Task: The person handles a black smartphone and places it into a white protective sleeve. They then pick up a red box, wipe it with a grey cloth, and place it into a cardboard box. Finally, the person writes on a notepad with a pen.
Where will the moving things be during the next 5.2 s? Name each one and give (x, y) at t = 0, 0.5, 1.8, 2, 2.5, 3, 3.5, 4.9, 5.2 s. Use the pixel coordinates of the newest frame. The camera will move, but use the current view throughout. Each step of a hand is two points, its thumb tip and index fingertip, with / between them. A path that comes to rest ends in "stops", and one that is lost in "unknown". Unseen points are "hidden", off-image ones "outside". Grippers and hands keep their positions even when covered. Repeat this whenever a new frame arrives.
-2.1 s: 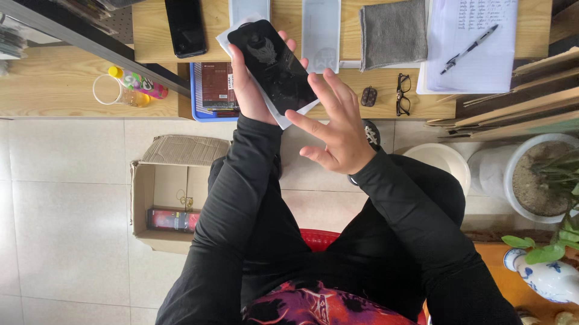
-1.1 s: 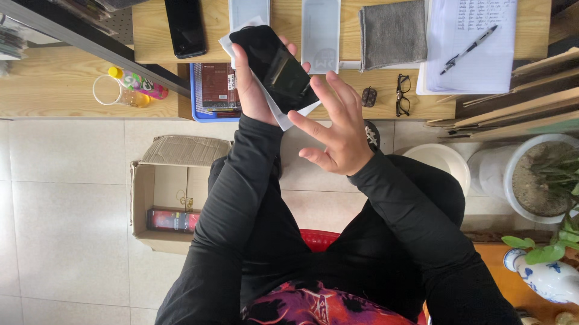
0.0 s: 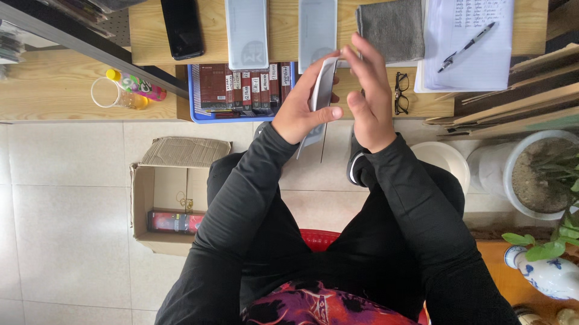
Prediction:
black glass screen protector with eagle logo: (327, 91) (349, 98) (362, 105) (362, 105) (361, 103) (363, 103) (356, 91) (318, 75) (318, 75)
white protective sleeve: (319, 101) (311, 81) (313, 90) (314, 90) (311, 89) (311, 89) (321, 91) (312, 143) (313, 145)
left hand: (342, 115)/(338, 59) (326, 89)/(308, 44) (329, 92)/(319, 51) (328, 92)/(320, 52) (326, 87)/(319, 56) (327, 86)/(315, 52) (344, 107)/(330, 56) (286, 82)/(315, 76) (289, 87)/(328, 78)
right hand: (354, 98)/(345, 53) (388, 63)/(363, 41) (413, 60)/(354, 54) (410, 60)/(353, 52) (412, 63)/(351, 52) (408, 68)/(353, 50) (388, 69)/(379, 32) (347, 89)/(334, 79) (346, 89)/(331, 81)

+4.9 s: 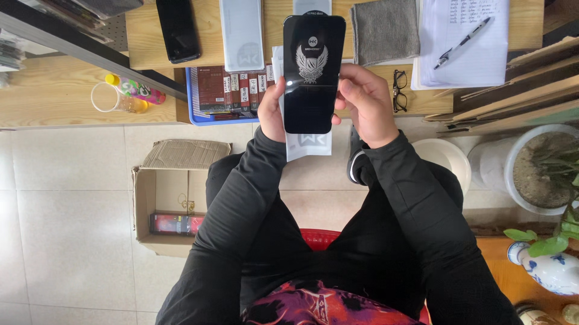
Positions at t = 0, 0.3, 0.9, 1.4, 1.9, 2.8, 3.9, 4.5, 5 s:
black glass screen protector with eagle logo: (311, 74) (311, 75) (310, 76) (311, 75) (311, 74) (312, 80) (362, 86) (356, 86) (406, 53)
white protective sleeve: (308, 143) (308, 144) (308, 145) (308, 144) (308, 144) (307, 145) (330, 89) (323, 101) (316, 118)
left hand: (280, 83)/(309, 76) (282, 87)/(321, 77) (280, 87)/(319, 73) (275, 77)/(299, 62) (284, 88)/(315, 75) (280, 90)/(325, 83) (325, 95)/(314, 107) (323, 103)/(333, 78) (321, 89)/(320, 91)
right hand: (340, 87)/(328, 78) (339, 87)/(325, 80) (340, 86)/(324, 84) (339, 85)/(325, 84) (338, 83)/(326, 83) (340, 94)/(325, 94) (387, 75)/(399, 18) (382, 66)/(388, 24) (449, 42)/(440, 27)

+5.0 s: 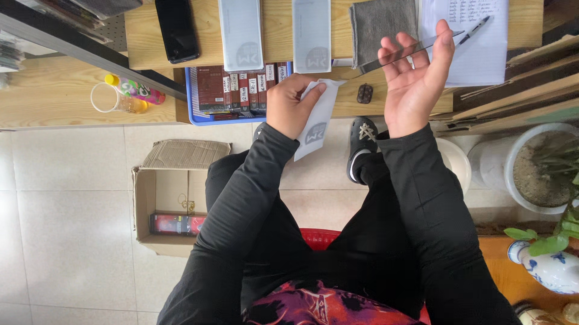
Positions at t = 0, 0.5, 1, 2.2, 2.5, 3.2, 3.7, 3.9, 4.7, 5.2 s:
black glass screen protector with eagle logo: (405, 52) (389, 58) (379, 60) (338, 72) (323, 71) hidden hidden hidden hidden hidden
white protective sleeve: (316, 117) (316, 111) (320, 92) (323, 120) (316, 117) (320, 121) (331, 115) (328, 116) (289, 94) (318, 88)
left hand: (321, 89)/(320, 91) (324, 90)/(323, 93) (327, 94)/(325, 92) (332, 94)/(311, 111) (318, 82)/(323, 93) (318, 81)/(325, 91) (335, 108)/(332, 86) (332, 106)/(328, 89) (261, 50)/(251, 84) (303, 71)/(308, 75)
right hand: (449, 41)/(440, 27) (433, 41)/(428, 32) (408, 45)/(427, 28) (339, 76)/(350, 48) (333, 100)/(324, 66) (334, 94)/(326, 77) (346, 83)/(341, 73) (343, 87)/(337, 82) (296, 142)/(301, 154) (313, 107)/(304, 101)

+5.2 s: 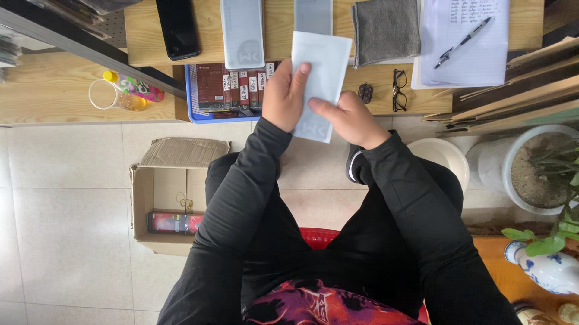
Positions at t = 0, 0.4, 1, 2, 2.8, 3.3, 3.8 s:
white protective sleeve: (319, 87) (332, 100) (295, 71) (240, 28) stops
white protective sleeve: (313, 18) (313, 18) (313, 18) (313, 18) (313, 18) (311, 33) (341, 31)
left hand: (305, 69)/(309, 73) (335, 91)/(326, 89) (288, 59)/(287, 60) (226, 51)/(233, 34) (242, 44)/(228, 29) (309, 62)/(298, 71) (324, 77)/(318, 87)
right hand: (314, 105)/(305, 100) (357, 62)/(364, 89) (306, 106)/(309, 121) (315, 98)/(315, 108) (310, 111)/(310, 116) (323, 103)/(322, 102) (346, 66)/(348, 75)

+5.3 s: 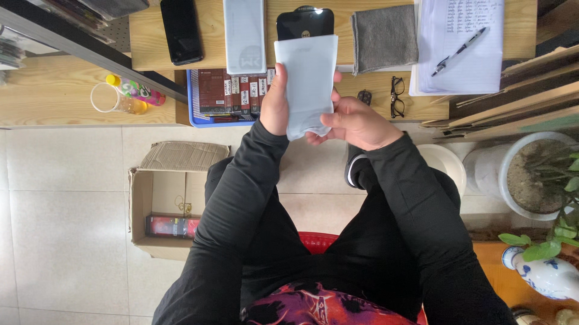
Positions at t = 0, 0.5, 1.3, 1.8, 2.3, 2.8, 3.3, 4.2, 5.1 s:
white protective sleeve: (307, 88) (347, 138) (348, 138) (328, 108) (322, 101) (321, 98) (321, 97) (327, 107) (307, 115)
black glass screen protector with eagle logo: (305, 25) (367, 78) (419, 73) (381, 95) (376, 100) (373, 102) (371, 104) (391, 76) (335, 107)
left hand: (277, 70)/(332, 70) (327, 104)/(357, 110) (352, 110)/(375, 127) (322, 82)/(342, 77) (319, 76)/(340, 68) (320, 77)/(337, 77) (318, 77)/(336, 82) (320, 86)/(336, 85) (313, 83)/(353, 87)
right hand: (322, 122)/(305, 119) (404, 90)/(353, 56) (487, 41)/(414, 22) (429, 68)/(382, 42) (423, 77)/(377, 48) (418, 80)/(373, 54) (414, 84)/(371, 59) (453, 44)/(415, 20) (375, 69)/(355, 44)

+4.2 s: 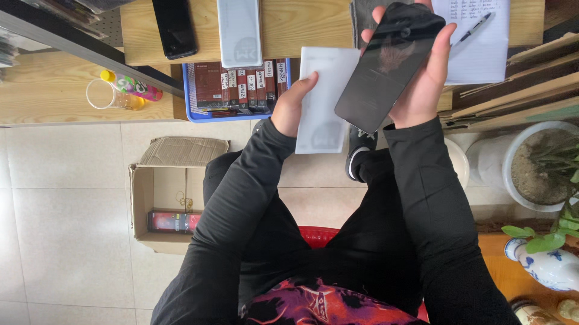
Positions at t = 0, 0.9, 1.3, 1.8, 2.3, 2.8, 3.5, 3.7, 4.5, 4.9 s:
white protective sleeve: (324, 100) (304, 109) (295, 102) (252, 86) (271, 88) (291, 101) (273, 89) (294, 98) (263, 84) (302, 59)
black glass screen protector with eagle logo: (390, 67) (332, 100) (322, 95) (272, 62) (298, 78) (316, 95) (298, 79) (315, 94) (287, 73) (315, 97)
left hand: (316, 78)/(333, 77) (309, 75)/(351, 79) (301, 70)/(332, 70) (240, 41)/(286, 26) (271, 54)/(306, 47) (299, 68)/(336, 73) (267, 54)/(317, 52) (300, 67)/(322, 64) (257, 49)/(307, 43) (302, 67)/(329, 62)
right hand: (454, 31)/(415, 6) (373, 60)/(351, 33) (345, 89)/(340, 37) (288, 155)/(266, 120) (306, 130)/(284, 93) (348, 91)/(344, 38) (297, 142)/(277, 102) (325, 109)/(308, 65) (286, 153)/(265, 117) (323, 110)/(306, 64)

